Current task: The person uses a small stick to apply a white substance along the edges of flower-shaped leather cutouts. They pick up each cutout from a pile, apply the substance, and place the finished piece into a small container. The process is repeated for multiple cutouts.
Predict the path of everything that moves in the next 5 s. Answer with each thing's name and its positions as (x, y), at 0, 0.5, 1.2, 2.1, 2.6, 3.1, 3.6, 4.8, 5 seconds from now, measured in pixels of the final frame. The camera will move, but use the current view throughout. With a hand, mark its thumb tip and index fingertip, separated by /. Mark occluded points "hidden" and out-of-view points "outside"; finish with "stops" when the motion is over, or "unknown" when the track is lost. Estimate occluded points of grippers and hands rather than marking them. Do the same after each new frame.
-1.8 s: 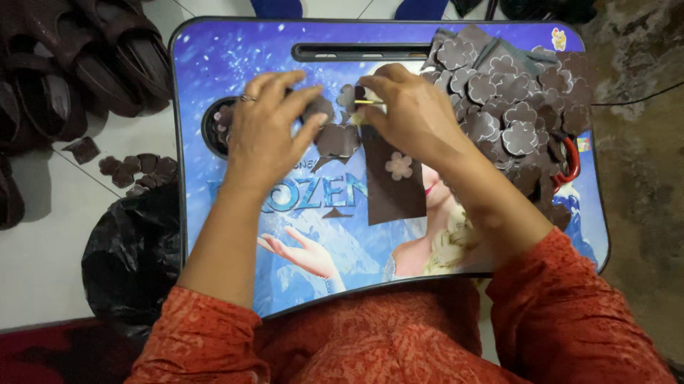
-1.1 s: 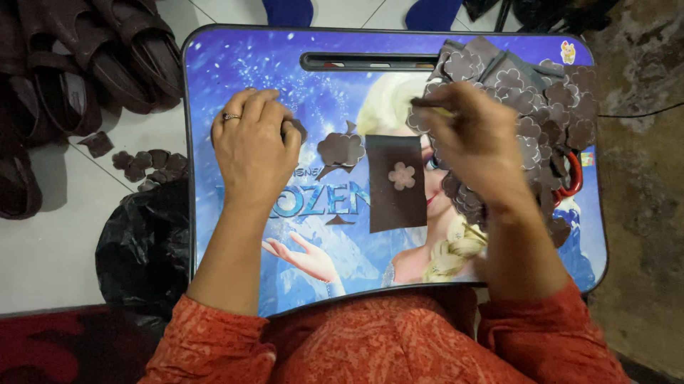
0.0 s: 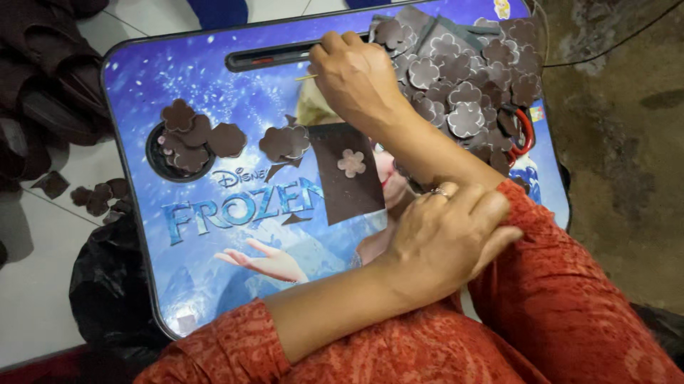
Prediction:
thin yellow stick: (308, 77) (331, 101) (370, 16) (339, 137) (340, 122) (378, 103) (381, 99) (355, 121) (353, 119)
pink flower template: (351, 163) (351, 163) (351, 163) (352, 147) (352, 151) (371, 135) (369, 131) (349, 158) (347, 157)
brown leather flower cutout: (289, 143) (289, 143) (289, 143) (289, 143) (297, 131) (349, 156) (349, 151) (338, 164) (337, 163)
left hand: (521, 240)/(499, 220) (507, 189)/(482, 177) (431, 238)/(414, 220) (273, 146)/(248, 104) (282, 129)/(274, 123) (325, 135)/(319, 115) (319, 151)/(310, 122) (326, 154)/(312, 126) (325, 152)/(312, 126)
right hand: (314, 67)/(321, 62) (353, 95)/(351, 83) (358, 18)/(366, 24) (332, 156)/(330, 126) (338, 145)/(341, 119) (359, 117)/(365, 102) (357, 110)/(355, 102) (335, 132)/(334, 121) (331, 130)/(331, 118)

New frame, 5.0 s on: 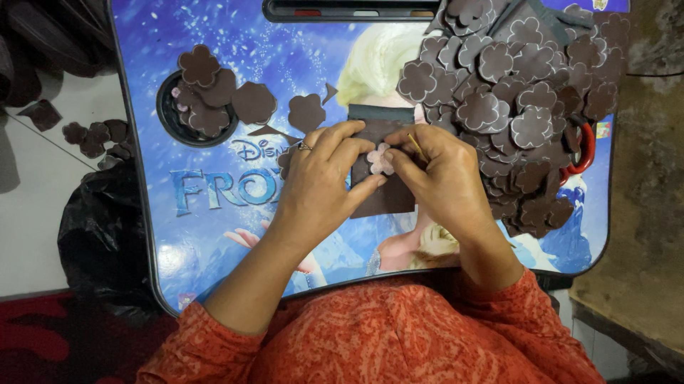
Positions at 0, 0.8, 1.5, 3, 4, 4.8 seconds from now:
thin yellow stick: (418, 147) (422, 168) (417, 178) (426, 175) (397, 187) (396, 192)
left hand: (380, 181)/(370, 149) (382, 177)/(374, 150) (374, 168)/(374, 150) (372, 186)/(384, 161) (357, 208)/(364, 187) (357, 208)/(364, 188)
right hand: (391, 155)/(392, 140) (398, 175)/(404, 150) (405, 177)/(404, 153) (406, 176)/(412, 155) (372, 176)/(367, 173) (372, 184)/(370, 180)

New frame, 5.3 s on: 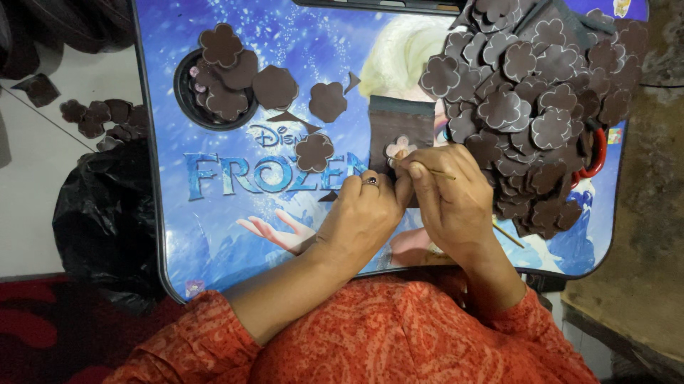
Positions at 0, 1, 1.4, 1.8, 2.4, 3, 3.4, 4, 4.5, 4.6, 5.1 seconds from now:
thin yellow stick: (438, 173) (445, 155) (448, 149) (456, 146) (454, 147) (464, 160) (474, 166) (474, 169) (471, 176) (470, 178) (458, 184)
left hand: (385, 196)/(395, 173) (383, 189)/(393, 152) (385, 186)/(396, 149) (386, 183)/(400, 145) (386, 186)/(398, 149) (388, 186)/(405, 146) (389, 187)/(411, 146) (391, 187)/(412, 148) (403, 168)/(414, 152) (406, 167)/(414, 154) (398, 168)/(409, 154)
right hand: (411, 162)/(409, 161) (421, 144)/(419, 144) (428, 137)/(424, 138) (435, 134)/(431, 135) (431, 136)/(427, 137) (443, 147)/(438, 148) (451, 154)/(448, 158) (449, 157)/(448, 161) (446, 164)/(445, 166) (445, 167)/(445, 169) (433, 174)/(432, 176)

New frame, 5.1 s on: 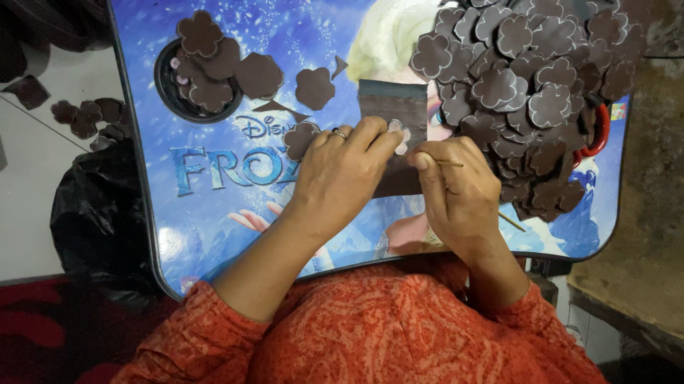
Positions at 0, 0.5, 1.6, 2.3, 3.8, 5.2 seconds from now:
thin yellow stick: (445, 163) (438, 162) (452, 163) (466, 148) hidden (441, 148)
brown leather flower cutout: (314, 87) (314, 87) (314, 87) (314, 87) (314, 87) (326, 134)
left hand: (383, 150)/(394, 134) (380, 150)/(393, 134) (382, 152)/(395, 136) (397, 152)/(391, 125) (373, 127)/(374, 112) (319, 149)/(313, 133)
right hand: (418, 154)/(418, 156) (411, 153)/(408, 155) (428, 153)/(424, 157) (467, 145)/(450, 142) (549, 110)/(562, 93) (416, 147)/(410, 146)

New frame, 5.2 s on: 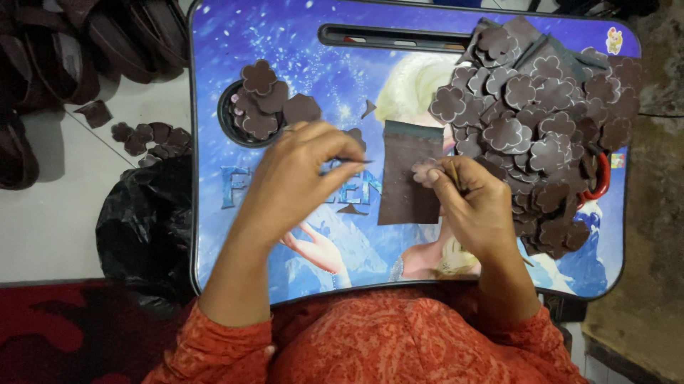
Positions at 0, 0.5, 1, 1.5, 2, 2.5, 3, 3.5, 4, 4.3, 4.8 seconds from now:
thin yellow stick: (456, 176) (496, 169) (485, 167) (514, 157) (497, 168) (461, 170) (452, 179) (454, 185) stops
pink flower template: (426, 173) (455, 163) (439, 173) (464, 158) (451, 168) (423, 178) stops
brown leather flower cutout: (357, 161) (421, 186) (423, 183) (427, 180) (426, 183) (418, 180) (418, 181) (419, 180) hidden hidden hidden
left hand: (360, 169)/(356, 156) (417, 209)/(411, 187) (416, 201)/(416, 166) (420, 197)/(420, 163) (416, 196)/(431, 160) (415, 195)/(416, 162) (416, 195)/(418, 162) (415, 195)/(418, 160) (417, 194)/(420, 164) (415, 195)/(418, 168) (418, 189)/(418, 169)
right hand: (436, 174)/(430, 173) (469, 163)/(465, 151) (455, 171)/(454, 162) (481, 154)/(482, 146) (468, 168)/(469, 160) (436, 176)/(439, 166) (432, 179)/(438, 167) (437, 190)/(442, 166) (438, 192)/(442, 169) (443, 189)/(441, 168) (436, 192)/(441, 168)

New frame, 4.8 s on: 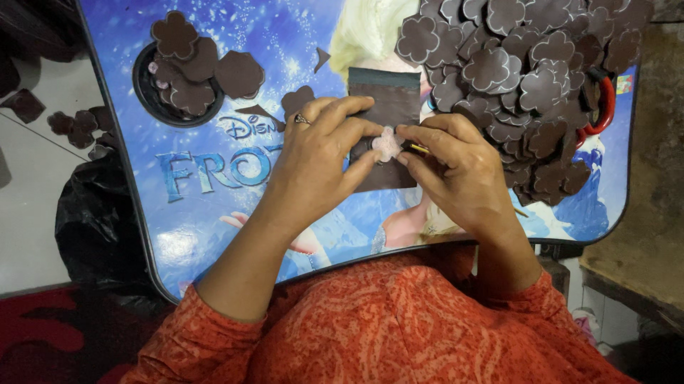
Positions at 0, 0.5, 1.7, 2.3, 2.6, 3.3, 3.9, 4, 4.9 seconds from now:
thin yellow stick: (419, 148) (419, 150) (474, 152) (410, 163) (410, 167) (416, 149) (432, 139) (432, 139) (436, 144)
left hand: (379, 158)/(376, 133) (375, 155)/(376, 135) (372, 188)/(381, 151) (364, 193)/(372, 163) (365, 193)/(371, 167) (363, 192)/(372, 151) (368, 192)/(374, 153) (367, 194)/(372, 159) (372, 186)/(376, 152)
right hand: (402, 159)/(403, 128) (400, 158)/(403, 129) (444, 141)/(433, 134) (379, 154)/(373, 156) (384, 157)/(383, 159) (384, 138)/(387, 143) (403, 125)/(403, 127) (402, 127)/(402, 129) (407, 132)/(409, 134)

